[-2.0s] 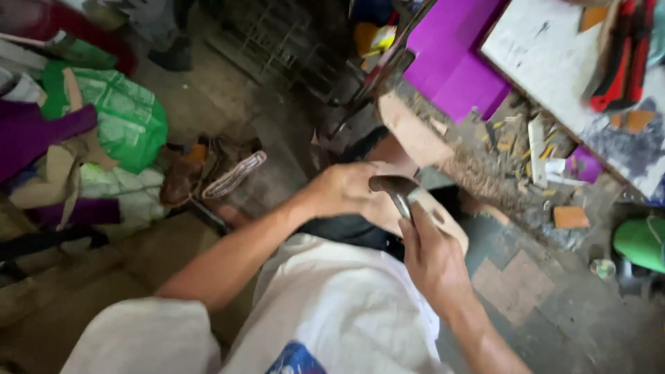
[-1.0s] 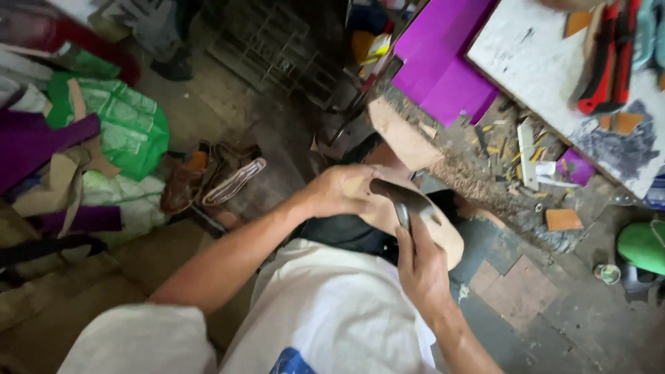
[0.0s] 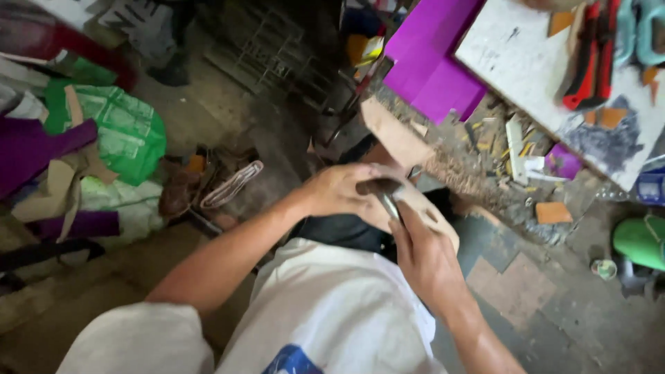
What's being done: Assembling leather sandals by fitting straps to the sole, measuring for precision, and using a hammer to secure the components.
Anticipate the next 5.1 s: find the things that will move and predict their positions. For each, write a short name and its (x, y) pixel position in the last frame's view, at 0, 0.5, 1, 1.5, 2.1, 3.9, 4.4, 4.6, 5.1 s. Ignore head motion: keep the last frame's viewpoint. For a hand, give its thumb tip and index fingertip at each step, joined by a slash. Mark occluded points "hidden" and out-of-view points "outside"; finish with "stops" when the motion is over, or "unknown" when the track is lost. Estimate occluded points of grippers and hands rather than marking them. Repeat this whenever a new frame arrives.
metal cobbler's hammer: (391, 206) (567, 123) (559, 113) stops
tan-strapped sandal on dark last: (408, 206) (398, 208) (409, 212) (434, 221) (437, 248) (401, 243) (402, 234) (403, 233) (412, 242)
tan-strapped sandal on dark last: hidden outside outside outside outside outside outside outside (647, 45)
left hand: (370, 209)/(384, 174) (369, 190)/(381, 164) (373, 208)/(393, 188) (383, 226)/(424, 205) (429, 237)/(432, 241) (407, 230)/(403, 226) (416, 217)/(407, 214) (421, 219)/(415, 214) (422, 225)/(415, 222)
right hand: (398, 229)/(398, 212) (564, 139)/(582, 122) (563, 215)/(557, 224) (427, 257)/(462, 220) (511, 264)/(504, 253) outside unknown

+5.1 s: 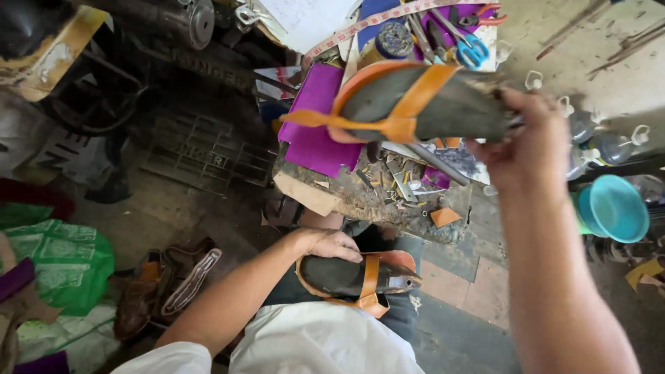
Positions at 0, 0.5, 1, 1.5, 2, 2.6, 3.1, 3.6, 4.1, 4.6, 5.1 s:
metal cobbler's hammer: (424, 155) (424, 155) (409, 147) (407, 172) (414, 195) (425, 189) (425, 189) hidden hidden hidden hidden
tan-strapped sandal on dark last: (359, 277) (358, 275) (359, 272) (359, 272) (359, 272) (356, 273) (362, 287) (400, 180) (386, 165) (372, 162) (372, 155)
tan-strapped sandal on dark last: (421, 104) (394, 106) (408, 107) (409, 105) (402, 107) (392, 109) stops
left hand: (361, 259)/(359, 260) (347, 256)/(345, 241) (346, 140)/(366, 61) (350, 133)/(373, 62) (336, 131)/(364, 69) (303, 277)/(295, 256) (314, 285)/(304, 271) (337, 173)/(342, 146) (328, 155)/(326, 143) (323, 153)/(330, 142) (331, 162)/(335, 137)
right hand: (503, 101)/(521, 97) (499, 117)/(503, 123) (415, 160)/(429, 152) (426, 184)/(436, 172) (434, 201)/(436, 182) (403, 291)/(399, 256) (409, 306)/(409, 277) (480, 199)/(481, 161) (453, 180)/(452, 148) (373, 149)/(386, 149) (356, 181)/(374, 145)

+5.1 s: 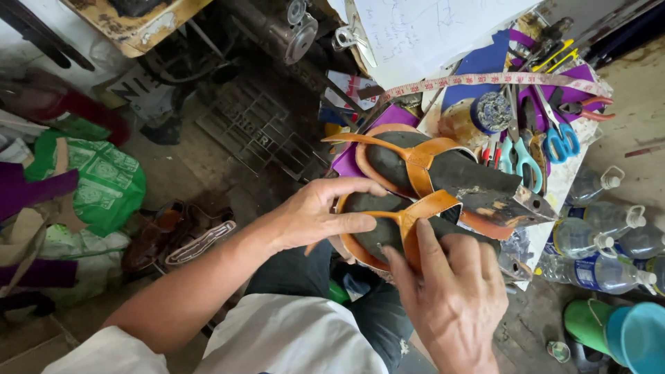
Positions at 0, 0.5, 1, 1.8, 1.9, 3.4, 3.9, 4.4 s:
tan-strapped sandal on dark last: (416, 231) (409, 227) (406, 231) (405, 229) (407, 229) (425, 250) (433, 248) (425, 245)
left hand: (372, 224)/(385, 194) (372, 221)/(381, 199) (353, 229)/(370, 194) (352, 235)/(369, 204) (352, 236)/(369, 204) (390, 227)/(379, 203) (397, 227)/(395, 205) (397, 219)/(392, 203)
right hand: (389, 249)/(422, 222) (399, 256)/(429, 222) (406, 269)/(418, 223) (424, 259)/(415, 219) (425, 263)/(413, 221) (469, 293)/(488, 228) (492, 294)/(505, 256) (466, 284)/(490, 230)

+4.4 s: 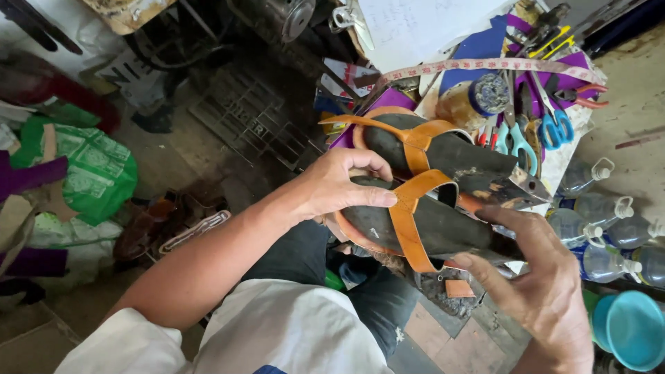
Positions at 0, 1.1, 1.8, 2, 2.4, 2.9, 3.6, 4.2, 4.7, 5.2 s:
tan-strapped sandal on dark last: (421, 223) (409, 226) (408, 223) (406, 223) (406, 220) stops
left hand: (393, 200)/(389, 184) (364, 236)/(385, 192) (362, 236)/(385, 187) (363, 238)/(382, 186) (345, 219)/(375, 185) (334, 210)/(381, 181) (338, 197)/(379, 164) (340, 202)/(375, 177) (346, 204)/(375, 179) (347, 208)/(374, 179)
right hand: (461, 262)/(485, 210) (398, 243)/(413, 215) (391, 221)/(410, 218) (389, 223)/(411, 219) (396, 224)/(414, 216) (397, 228)/(415, 220) (399, 212)/(413, 211) (398, 223)/(417, 216) (397, 220)/(412, 214) (396, 218)/(413, 211)

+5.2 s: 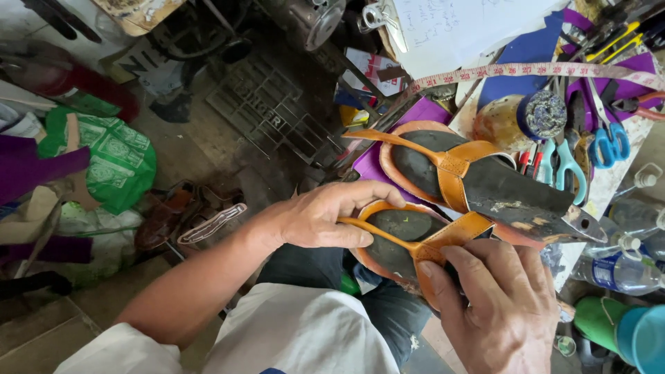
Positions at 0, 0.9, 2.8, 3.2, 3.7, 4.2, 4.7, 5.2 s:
tan-strapped sandal on dark last: (434, 247) (443, 246) (448, 260) stops
pink and white measuring tape: (532, 69) (532, 69) (657, 130) (521, 109) (447, 122) (496, 110) (617, 155) (615, 174)
left hand: (371, 241)/(402, 208) (380, 252)/(401, 206) (627, 162)/(604, 158) (504, 120)/(496, 131) (389, 153)/(394, 143) (385, 150)/(395, 147) (416, 157)/(416, 149) (403, 163)/(413, 141)
right hand: (426, 257)/(446, 251) (414, 243)/(435, 245) (632, 152)/(627, 110) (515, 130)/(504, 120) (443, 120)/(446, 134) (486, 109)/(491, 121) (642, 171)/(649, 182) (657, 202)/outside

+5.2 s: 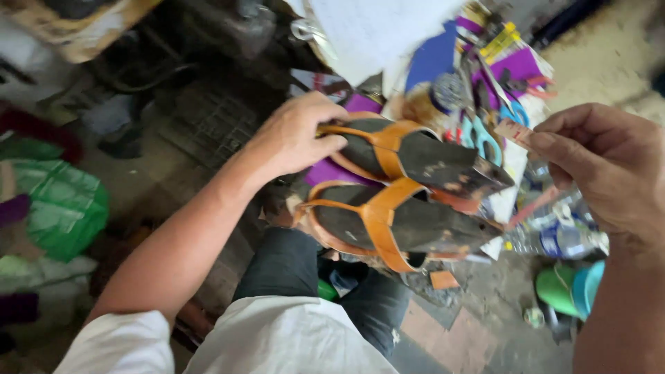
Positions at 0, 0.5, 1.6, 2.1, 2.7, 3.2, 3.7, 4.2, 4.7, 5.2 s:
tan-strapped sandal on dark last: (418, 158) (403, 154) (390, 153) (396, 155) (399, 152) (402, 156) stops
pink and white measuring tape: (514, 132) (372, 104) (341, 114) (340, 112) (340, 111) (361, 119) (396, 130) (385, 130) (416, 112) (334, 187)
left hand: (342, 141)/(348, 122) (332, 148)/(344, 124) (322, 132)/(347, 116) (332, 128)/(339, 117) (345, 126)/(355, 116) (341, 128)/(354, 122) (344, 129)/(353, 125) (344, 130)/(352, 125) (296, 168)/(298, 150) (301, 209)/(305, 205)
right hand: (529, 133)/(536, 133) (373, 104)/(379, 104) (349, 114)/(347, 125) (348, 116)/(347, 128) (352, 117)/(347, 122) (368, 115)/(373, 121) (423, 134)/(424, 137) (411, 132)/(419, 142) (446, 118)/(448, 119) (354, 181)/(362, 194)

